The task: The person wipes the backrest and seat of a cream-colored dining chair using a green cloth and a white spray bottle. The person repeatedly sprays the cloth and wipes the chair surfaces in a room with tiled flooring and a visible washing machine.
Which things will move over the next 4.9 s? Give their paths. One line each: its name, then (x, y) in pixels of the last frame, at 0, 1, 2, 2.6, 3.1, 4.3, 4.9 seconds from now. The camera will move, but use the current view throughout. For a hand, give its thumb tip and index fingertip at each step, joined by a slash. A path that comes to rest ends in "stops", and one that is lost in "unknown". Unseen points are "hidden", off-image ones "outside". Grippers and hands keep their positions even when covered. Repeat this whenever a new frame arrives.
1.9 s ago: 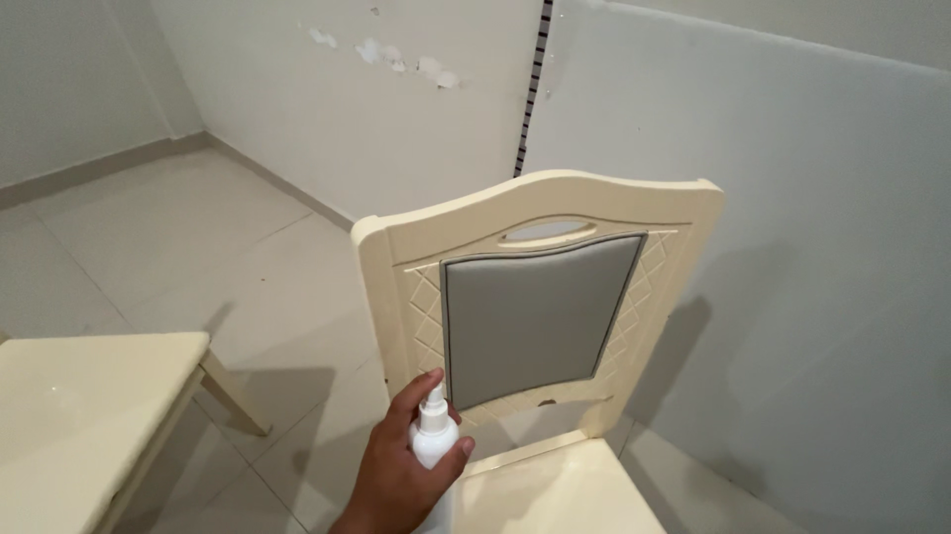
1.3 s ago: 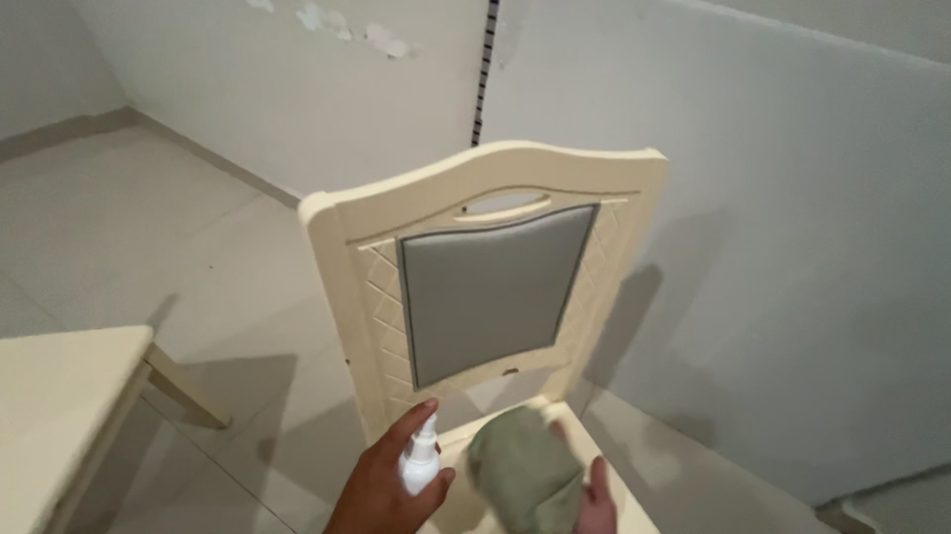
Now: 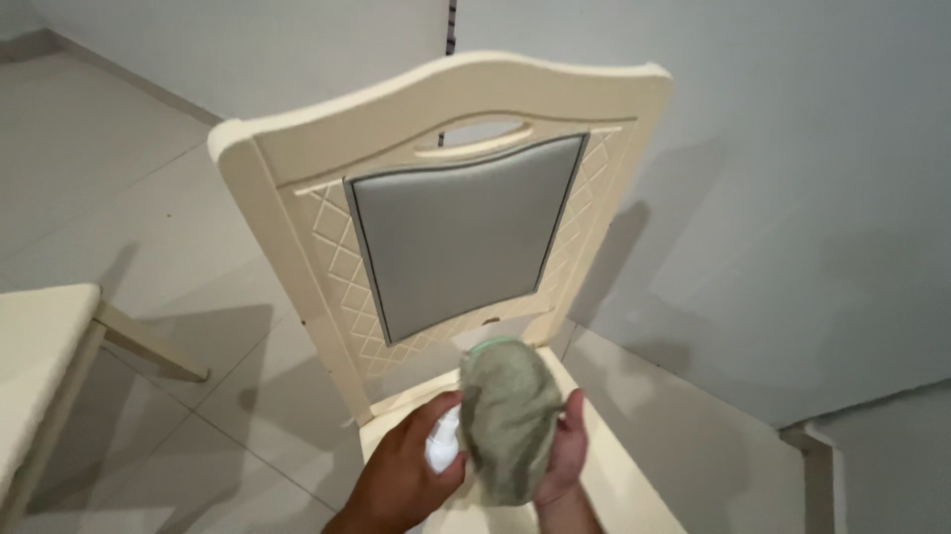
white spray bottle: (443, 444) (418, 509) outside outside outside outside outside
green cloth: (508, 420) (494, 454) (512, 522) outside outside outside outside
left hand: (464, 463)/(457, 391) (446, 517)/(422, 468) outside/(414, 503) outside outside outside outside
right hand: (583, 390)/(509, 368) (457, 469)/(457, 429) (462, 532)/(466, 483) outside/(483, 491) outside outside/(457, 520) outside

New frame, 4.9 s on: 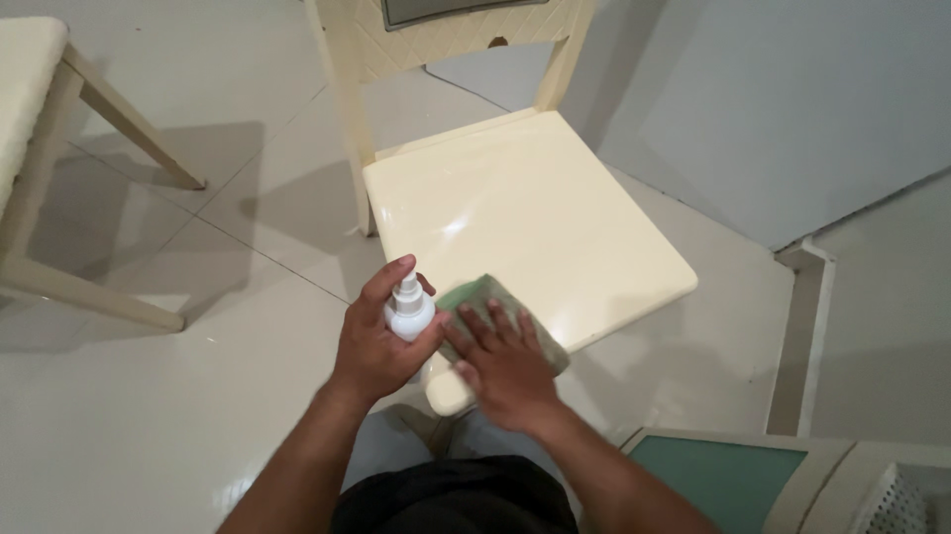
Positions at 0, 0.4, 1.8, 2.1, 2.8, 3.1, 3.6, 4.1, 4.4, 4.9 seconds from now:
white spray bottle: (409, 311) (413, 318) (466, 317) (463, 307) (459, 290) (479, 297) (497, 269) (507, 267) stops
green cloth: (499, 334) (488, 323) (556, 278) (549, 299) (560, 276) (557, 297) (575, 285) (614, 245) (599, 304) (629, 257)
left hand: (444, 318)/(412, 261) (450, 326)/(416, 267) (499, 327)/(472, 260) (496, 323)/(471, 251) (492, 312)/(475, 237) (506, 315)/(493, 242) (525, 288)/(514, 217) (533, 289)/(526, 217) stops
right hand: (457, 357)/(450, 314) (439, 351)/(431, 299) (508, 279)/(517, 242) (506, 316)/(502, 276) (519, 274)/(529, 241) (514, 316)/(514, 280) (534, 303)/(542, 262) (570, 238)/(590, 205) (560, 321)/(568, 281) (581, 242)/(608, 212)

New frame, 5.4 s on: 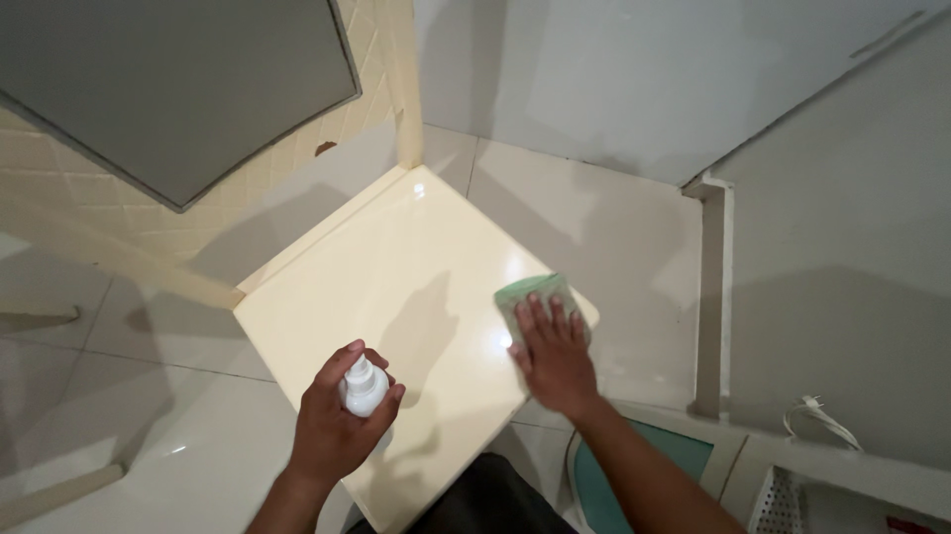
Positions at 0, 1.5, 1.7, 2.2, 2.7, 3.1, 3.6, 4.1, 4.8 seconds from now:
white spray bottle: (364, 389) (385, 379) (372, 383) (340, 387) (331, 385) (302, 391) (291, 376) (300, 311) (314, 273)
green cloth: (541, 322) (519, 329) (523, 279) (463, 327) (432, 246) (458, 284) (400, 247) (403, 238) (397, 220)
left hand: (399, 391)/(362, 343) (420, 384)/(386, 331) (408, 387)/(374, 337) (381, 389)/(341, 339) (371, 391)/(330, 337) (341, 392)/(297, 342) (333, 379)/(287, 329) (341, 313)/(289, 264) (349, 276)/(305, 223)
right hand: (511, 342)/(522, 301) (489, 346)/(497, 303) (479, 276)/(504, 241) (426, 353)/(433, 305) (382, 262)/(400, 210) (413, 301)/(429, 250) (354, 271)/(369, 219) (358, 262)/(371, 213) (356, 249)/(360, 196)

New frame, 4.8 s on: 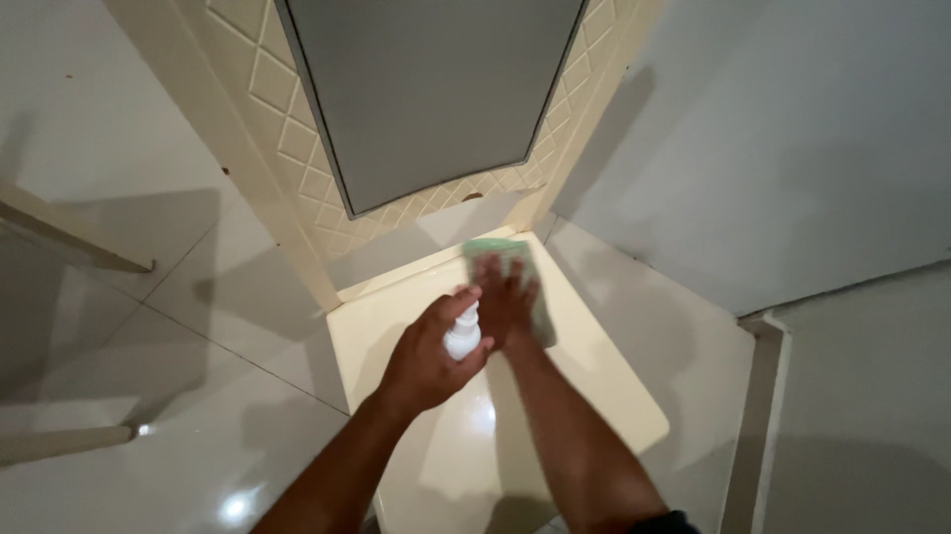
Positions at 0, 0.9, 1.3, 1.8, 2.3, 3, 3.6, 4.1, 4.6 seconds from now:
white spray bottle: (462, 335) (391, 344) (369, 374) (347, 401) (349, 377) (339, 377) (349, 387) (354, 409) (367, 421)
green cloth: (510, 291) (461, 337) (452, 303) (417, 344) (437, 347) (446, 340) (458, 359) (462, 458) (444, 466)
left hand: (489, 346)/(473, 289) (423, 351)/(393, 299) (403, 379)/(369, 326) (382, 406)/(346, 354) (382, 380)/(346, 333) (376, 379)/(335, 331) (385, 391)/(350, 342) (389, 411)/(352, 361) (404, 425)/(367, 374)
right hand: (465, 306)/(482, 258) (414, 371)/(413, 322) (407, 318)/(418, 273) (380, 378)/(376, 330) (395, 385)/(386, 334) (399, 372)/(411, 317) (412, 406)/(421, 342) outside/(430, 468) outside/(403, 478)

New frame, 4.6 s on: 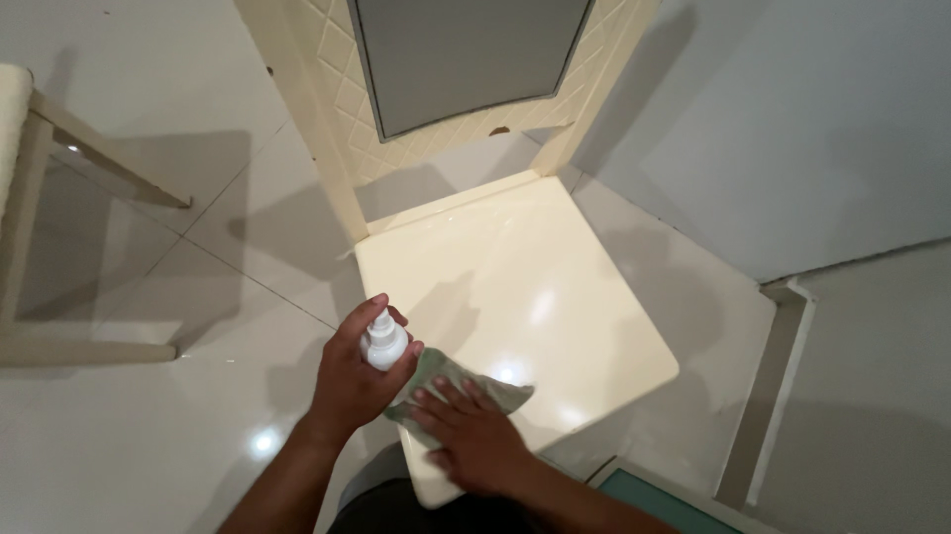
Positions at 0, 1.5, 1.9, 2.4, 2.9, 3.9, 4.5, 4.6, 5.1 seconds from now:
white spray bottle: (383, 343) (487, 387) (458, 388) (439, 390) (431, 396) (489, 401) (514, 388) (513, 387) (519, 343)
green cloth: (453, 398) (561, 358) (542, 391) (476, 371) (536, 362) (574, 404) (609, 384) (638, 376) (594, 357)
left hand: (419, 350)/(385, 297) (511, 403)/(508, 344) (485, 400)/(475, 342) (467, 404)/(456, 343) (458, 410)/(446, 351) (515, 417)/(508, 360) (539, 404)/(532, 348) (537, 402)/(530, 345) (546, 360)/(534, 303)
right hand: (428, 458)/(414, 405) (630, 335)/(555, 311) (540, 400)/(548, 351) (444, 398)/(458, 339) (504, 361)/(525, 318) (546, 411)/(564, 369) (585, 385)/(599, 346) (609, 369)/(627, 334) (564, 361)/(580, 320)

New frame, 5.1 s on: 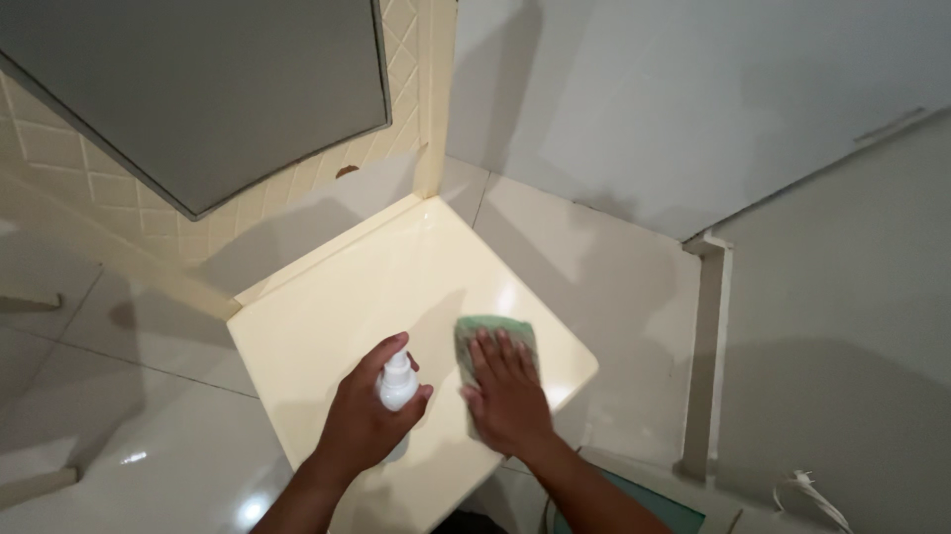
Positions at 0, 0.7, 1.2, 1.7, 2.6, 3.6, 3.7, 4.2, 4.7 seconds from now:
white spray bottle: (395, 384) (345, 387) (347, 379) (336, 387) (292, 379) (177, 439) (182, 439) (196, 437) (196, 440)
green cloth: (498, 371) (479, 354) (434, 306) (443, 269) (385, 321) (307, 307) (288, 313) (322, 329) (321, 393)
left hand: (428, 395)/(405, 338) (380, 391)/(349, 337) (380, 387)/(352, 333) (370, 393)/(341, 339) (328, 385)/(290, 333) (224, 435)/(167, 389) (228, 437)/(173, 391) (238, 435)/(186, 389) (241, 437)/(190, 388)
right hand: (468, 384)/(478, 336) (447, 372)/(454, 324) (407, 328)/(408, 281) (403, 280)/(415, 233) (362, 353)/(353, 308) (272, 342)/(276, 291) (251, 351)/(252, 299) (293, 383)/(295, 318) (335, 440)/(288, 390)

